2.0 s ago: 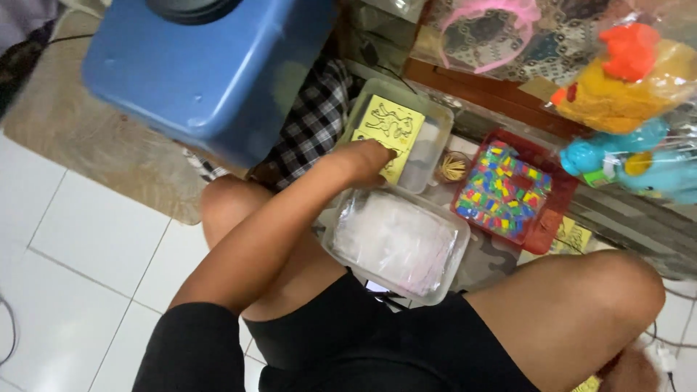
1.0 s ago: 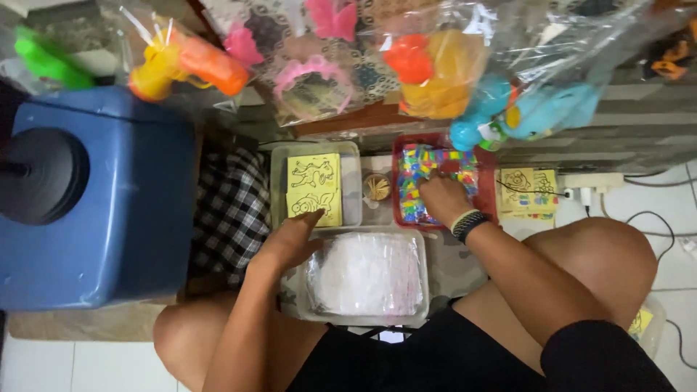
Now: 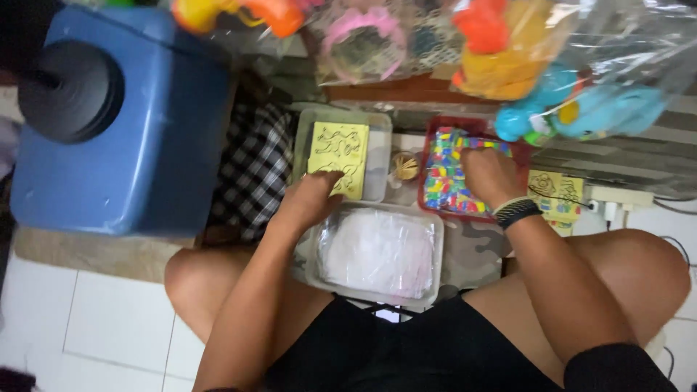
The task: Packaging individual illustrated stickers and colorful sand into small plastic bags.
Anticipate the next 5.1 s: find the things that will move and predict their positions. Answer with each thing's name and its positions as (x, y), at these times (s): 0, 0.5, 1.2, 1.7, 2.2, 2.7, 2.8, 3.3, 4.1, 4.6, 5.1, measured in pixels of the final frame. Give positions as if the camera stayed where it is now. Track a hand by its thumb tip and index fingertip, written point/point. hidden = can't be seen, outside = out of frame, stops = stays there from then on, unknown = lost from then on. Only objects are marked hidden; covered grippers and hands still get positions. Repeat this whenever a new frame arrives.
yellow fish sticker card: (338, 177) (338, 177) (338, 177) (338, 177) (337, 169) (362, 132) (374, 129) (429, 114) (430, 125) (414, 124) (372, 193)
small clear plastic bag: hidden hidden hidden hidden hidden hidden hidden hidden (381, 240) (368, 164) (354, 147)
left hand: (339, 199)/(341, 176) (336, 162)/(336, 144) (376, 176)/(338, 143) (340, 175)/(317, 149) (321, 156)/(316, 141) (339, 141)/(332, 140) (345, 143)/(342, 142) (375, 248)/(389, 216) (379, 242)/(377, 240) (348, 148)/(355, 137) (355, 153)/(354, 123)
right hand: (471, 168)/(468, 169) (447, 173)/(452, 156) (451, 177)/(453, 159) (452, 179)/(455, 159) (443, 170)/(444, 149) (389, 137)/(392, 128) (402, 126)/(405, 124) (455, 111)/(458, 112) (455, 115)/(451, 115) (446, 136)/(429, 128) (388, 168)/(388, 174)

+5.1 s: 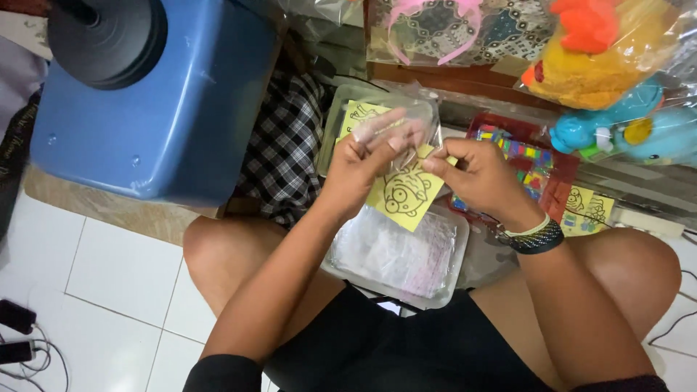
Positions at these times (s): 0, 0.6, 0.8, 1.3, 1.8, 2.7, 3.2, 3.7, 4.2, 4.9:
yellow fish sticker card: (408, 189) (416, 136) (421, 156) (505, 93) (462, 119) (454, 131) (437, 142) (403, 177) (413, 163) (384, 143)
small clear plastic bag: (394, 135) (404, 160) (403, 155) (408, 155) (419, 176) (408, 178) (420, 168) (406, 166) (419, 147) (389, 121)
left hand: (396, 142)/(399, 109) (405, 143)/(406, 131) (413, 147)/(411, 129) (399, 148)/(400, 139) (418, 169)/(419, 169) (413, 172)/(420, 159) (412, 172)/(413, 164) (410, 163)/(413, 146) (402, 164)/(408, 149) (377, 142)/(378, 132)
right hand: (428, 163)/(426, 170) (421, 165)/(427, 146) (436, 146)/(437, 145) (540, 99)/(557, 103) (496, 119)/(503, 113) (488, 127)/(492, 114) (469, 123)/(468, 102) (426, 165)/(425, 147) (464, 137)/(462, 135) (485, 173)/(487, 175)

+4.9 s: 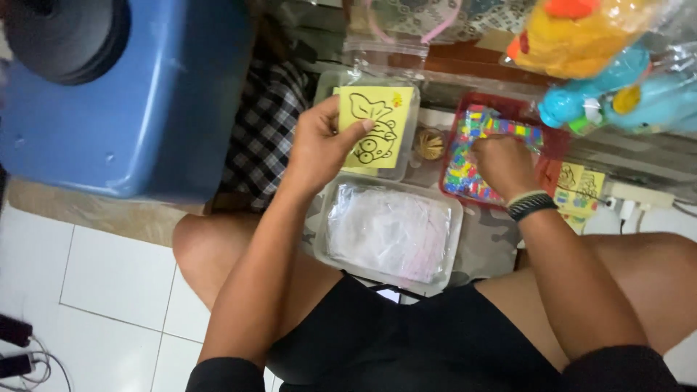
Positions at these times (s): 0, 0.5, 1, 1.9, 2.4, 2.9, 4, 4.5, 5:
yellow fish sticker card: (374, 127) (395, 137) (415, 149) (408, 151) (409, 152) (377, 113) (337, 93) (324, 81) (316, 78)
small clear plastic bag: (378, 105) (400, 118) (422, 134) (412, 133) (415, 134) (379, 90) (330, 60) (315, 51) (313, 44)
strip of colored sand packets: hidden (489, 112) (452, 123) (419, 134) (426, 146) (388, 132) (356, 112) (346, 102) (331, 98)
left hand: (367, 127)/(367, 117) (386, 137)/(373, 141) (405, 150)/(404, 145) (406, 148)/(406, 139) (407, 151)/(407, 142) (365, 117)/(368, 100) (325, 99)/(325, 86) (313, 83)/(313, 69) (303, 81)/(303, 60)
right hand: (477, 155)/(480, 157) (504, 110)/(510, 101) (463, 120)/(464, 111) (430, 127)/(434, 104) (437, 123)/(437, 118) (479, 92)/(481, 65) (454, 154)/(467, 138) (395, 130)/(390, 120) (366, 120)/(373, 112)

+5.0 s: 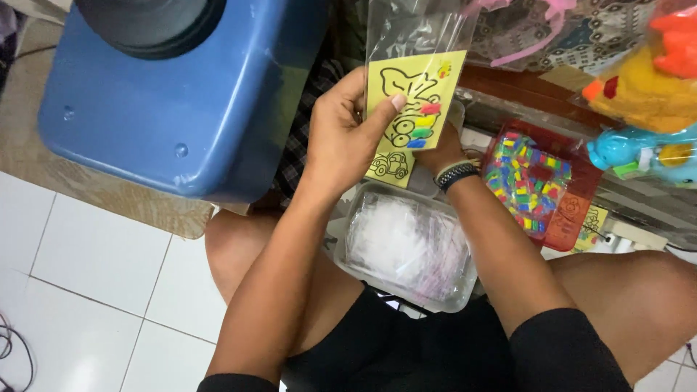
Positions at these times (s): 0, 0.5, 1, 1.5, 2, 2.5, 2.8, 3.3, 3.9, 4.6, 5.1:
yellow fish sticker card: (412, 102) (407, 100) (419, 119) (441, 149) (452, 142) (459, 132) (450, 136) (443, 144) (447, 146) (447, 147) (473, 173)
small clear plastic bag: (417, 68) (412, 63) (423, 85) (450, 120) (457, 114) (466, 104) (454, 107) (448, 117) (453, 117) (456, 118) (485, 156)
strip of colored sand packets: (424, 126) (421, 123) (431, 144) (454, 170) (463, 164) (473, 157) (462, 161) (454, 167) (455, 170) (456, 168) (469, 189)
wooden toothpick: hidden hidden hidden hidden hidden hidden hidden hidden hidden (514, 154) (556, 133)
left hand: (397, 103)/(401, 82) (394, 93)/(397, 86) (412, 114)/(406, 100) (444, 143)/(436, 131) (444, 137)/(445, 130) (446, 132)/(448, 128) (450, 130)/(442, 121) (443, 138)/(435, 129) (444, 139)/(439, 130) (444, 141)/(439, 130) (463, 168)/(461, 163)
right hand: (404, 137)/(410, 129) (407, 143)/(413, 142) (517, 188)/(518, 187) (517, 191)/(508, 179) (542, 190)/(544, 168) (540, 167)/(549, 164) (519, 181)/(520, 176) (481, 159)/(485, 150) (496, 160)/(491, 159) (526, 144)/(525, 146) (581, 135)/(583, 134)

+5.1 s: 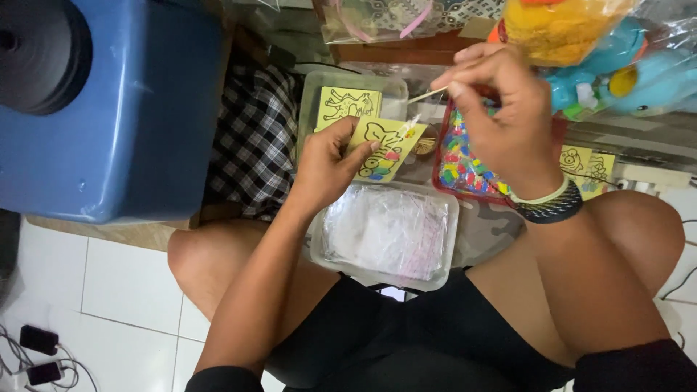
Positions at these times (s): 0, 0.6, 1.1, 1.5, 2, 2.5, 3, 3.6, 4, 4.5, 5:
yellow fish sticker card: (384, 149) (390, 155) (392, 157) (387, 149) (391, 151) (394, 144) (388, 148) (388, 146) (370, 143) (376, 144) (385, 150)
small clear plastic bag: (392, 130) (397, 133) (397, 133) (394, 123) (397, 126) (400, 117) (393, 122) (394, 116) (369, 115) (376, 141) (385, 147)
strip of colored sand packets: (384, 166) (393, 175) (399, 178) (397, 167) (401, 171) (403, 162) (398, 166) (397, 164) (380, 158) (388, 158) (398, 165)
wooden toothpick: (428, 95) (422, 113) (393, 134) (383, 129) (385, 132) hidden hidden hidden hidden hidden hidden
left hand: (373, 146)/(371, 142) (380, 154)/(381, 146) (387, 154)/(386, 143) (382, 146)/(379, 144) (388, 148)/(375, 158) (379, 139)/(384, 128) (361, 126)/(365, 123) (369, 143)/(373, 100) (360, 127)/(359, 98) (355, 127)/(359, 113) (363, 140)/(364, 121)
right hand: (454, 90)/(449, 89) (440, 102)/(444, 95) (412, 101)/(406, 86) (406, 123)/(406, 107) (407, 110)/(409, 115) (417, 97)/(416, 104) (413, 99)/(414, 114) (422, 92)/(417, 109) (411, 113)/(411, 64) (400, 123)/(395, 107) (408, 116)/(407, 113)

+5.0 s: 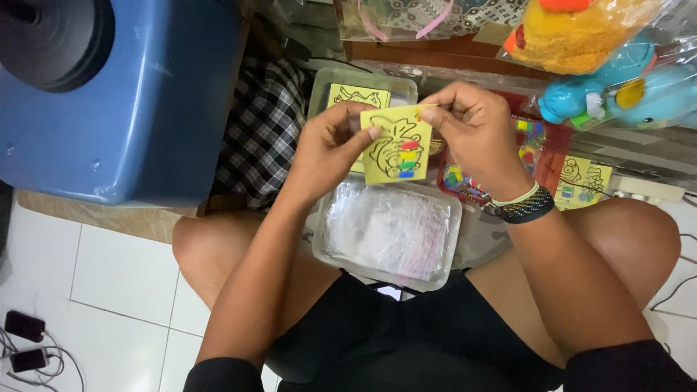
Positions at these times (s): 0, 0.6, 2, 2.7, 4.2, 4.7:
yellow fish sticker card: (396, 145) (398, 123) (679, 123) (540, 326) hidden hidden
small clear plastic bag: (396, 142) (398, 122) (677, 119) (541, 326) hidden hidden
strip of colored sand packets: (408, 160) (409, 143) (677, 162) (531, 341) hidden hidden
left hand: (375, 134)/(377, 115) (375, 126)/(374, 123) (374, 213)/(382, 195) (358, 225)/(376, 198) (362, 229)/(372, 193) (340, 217)/(347, 175)
right hand: (421, 112)/(420, 109) (424, 104)/(427, 99) outside (566, 323)/(571, 323) (560, 297)/(550, 294) (643, 293)/(620, 295)

